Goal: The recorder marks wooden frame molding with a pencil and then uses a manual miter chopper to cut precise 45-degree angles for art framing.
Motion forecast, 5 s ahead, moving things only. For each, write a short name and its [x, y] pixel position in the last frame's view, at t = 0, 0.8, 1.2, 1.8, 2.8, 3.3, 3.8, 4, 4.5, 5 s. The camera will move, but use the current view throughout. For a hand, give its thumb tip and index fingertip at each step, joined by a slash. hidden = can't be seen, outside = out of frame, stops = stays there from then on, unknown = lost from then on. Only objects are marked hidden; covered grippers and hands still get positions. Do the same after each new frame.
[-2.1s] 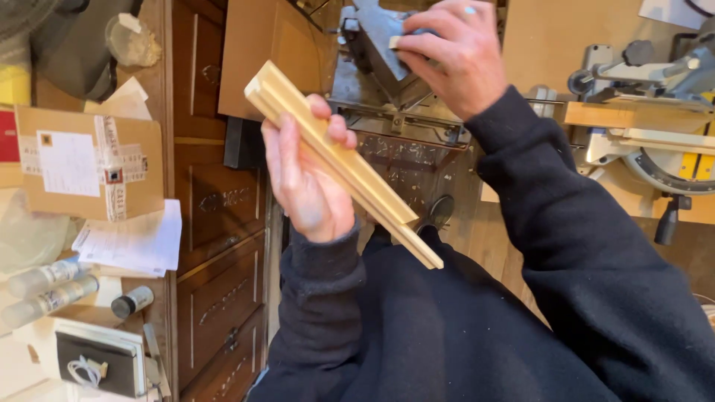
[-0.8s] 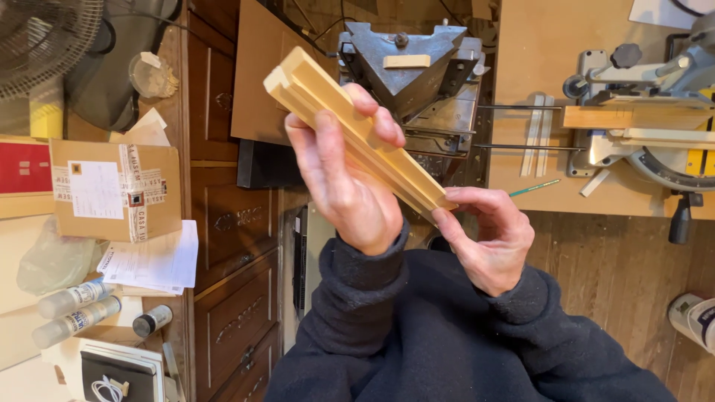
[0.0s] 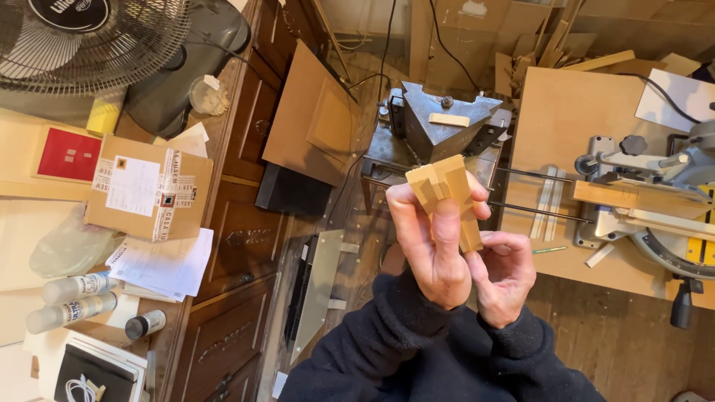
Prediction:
long wooden molding strip: [431, 201] [464, 221] [474, 221] [479, 230] [488, 231] [489, 220] [468, 259] [469, 259] [472, 258] [446, 215]
short wooden molding strip: [460, 201] [496, 206] [507, 211] [515, 223] [527, 224] [525, 211] [491, 251] [491, 251] [495, 250] [464, 186]
left hand: [448, 206]/[439, 192] [481, 230]/[467, 214] [494, 239]/[477, 219] [494, 249]/[481, 225] [501, 251]/[489, 231] [504, 239]/[501, 215] [489, 215]/[492, 206] [491, 213]/[494, 207] [491, 214]/[495, 208] [438, 142]/[447, 136]
right hand: [470, 254]/[489, 238] [483, 226]/[494, 226] [503, 234]/[549, 169] [501, 237]/[517, 208] [514, 244]/[533, 205] [509, 222]/[530, 189] [507, 198]/[510, 171] [507, 200]/[527, 173] [508, 194]/[522, 157] [509, 259]/[469, 246]

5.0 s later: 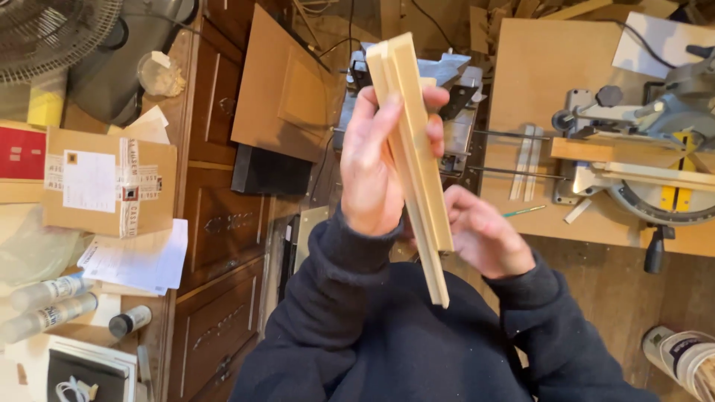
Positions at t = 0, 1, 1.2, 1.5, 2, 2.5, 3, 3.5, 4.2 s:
long wooden molding strip: [407, 179] [438, 173] [436, 170] [438, 182] [422, 195] [416, 209] [422, 211] [421, 202] [459, 223]
short wooden molding strip: [422, 145] [432, 133] [422, 138] [418, 139] [402, 148] [398, 155] [403, 159] [400, 150] [494, 205]
green pencil: [523, 211] [523, 211] [523, 211] [523, 211] [556, 227] [541, 296] [539, 297] [580, 285] [541, 210]
left hand: [389, 97]/[400, 90] [440, 138]/[461, 140] [431, 135]/[453, 140] [425, 133]/[449, 134] [391, 136]/[417, 131] [385, 153]/[419, 145] [392, 154]/[429, 152] [388, 149]/[422, 142] [471, 209]/[478, 210]
right hand: [477, 218]/[438, 208] [481, 226]/[441, 196] [483, 212]/[475, 199] [514, 207]/[511, 204] [551, 224]/[560, 221] [519, 294]/[543, 284] [513, 293]/[539, 285] [554, 278]/[571, 269] [511, 203]/[508, 208]

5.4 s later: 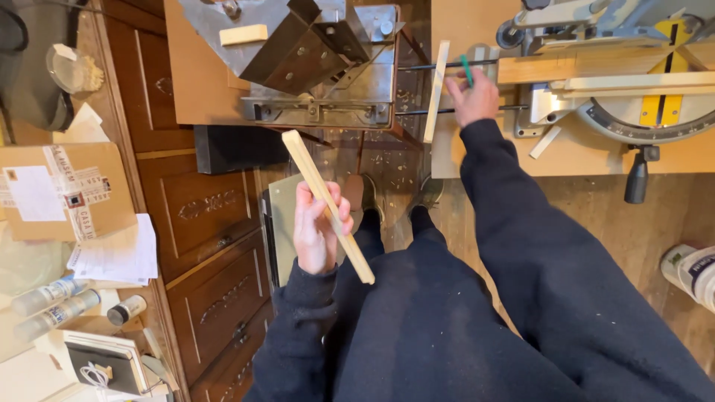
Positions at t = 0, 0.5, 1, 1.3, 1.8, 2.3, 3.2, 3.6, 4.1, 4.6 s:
long wooden molding strip: [328, 207] [326, 197] [358, 188] [362, 117] [367, 94] [377, 93] [411, 98] [372, 97] [373, 98] [351, 102]
green pencil: [467, 71] [474, 148] [474, 146] [474, 145] [474, 145] [474, 145] [474, 145] [474, 145] hidden hidden
left hand: [320, 199]/[321, 191] [298, 182]/[299, 165] [381, 179]/[383, 167] [381, 145]/[384, 112] [377, 115]/[373, 85] [381, 114]/[379, 88] [309, 117]/[305, 97] [352, 139]/[357, 112] [368, 113]/[360, 90] [376, 117]/[367, 98]
right hand: [449, 80]/[462, 77] [485, 159]/[479, 146] [395, 182]/[376, 162] [431, 128]/[423, 113] [414, 103]/[409, 91] [414, 94]/[408, 85] [470, 110]/[464, 97] [428, 101]/[421, 90] [398, 103]/[388, 90] [373, 115]/[372, 91]

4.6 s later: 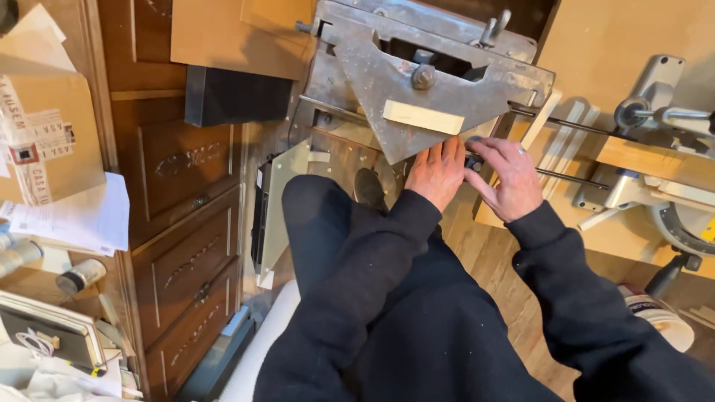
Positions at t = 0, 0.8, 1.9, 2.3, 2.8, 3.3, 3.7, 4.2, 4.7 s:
left hand: [455, 161]/[452, 137] [456, 163]/[457, 138] [455, 165]/[454, 136] [377, 156]/[360, 123] [366, 136]/[366, 115] [377, 137]/[382, 116] [397, 181]/[402, 171] [444, 161]/[450, 138] [446, 160]/[447, 138]

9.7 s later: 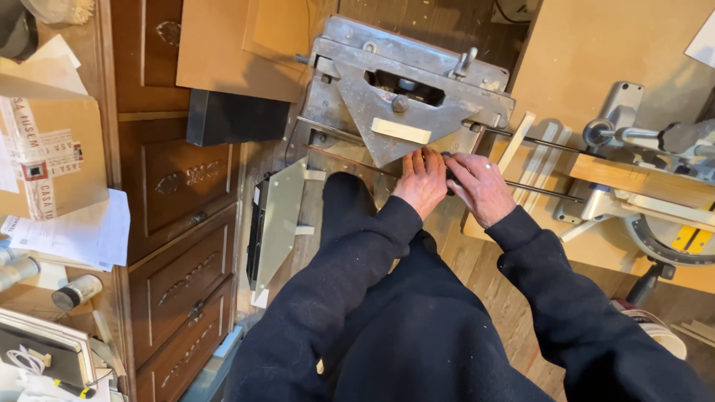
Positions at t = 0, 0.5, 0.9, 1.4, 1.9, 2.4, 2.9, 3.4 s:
long wooden molding strip: hidden hidden hidden hidden hidden hidden [447, 155] [475, 201]
left hand: [435, 172]/[431, 150] [435, 178]/[431, 152] [432, 172]/[428, 149] [434, 172]/[429, 151] [434, 177]/[430, 153] [432, 171]/[430, 149] [433, 176]/[436, 149] [444, 232]/[437, 204]
right hand: [449, 187]/[447, 158] [449, 186]/[447, 160] [450, 184]/[449, 158] [448, 185]/[447, 157] [450, 185]/[448, 159] [448, 187]/[447, 157] [478, 171]/[462, 153] [527, 223]/[521, 208]

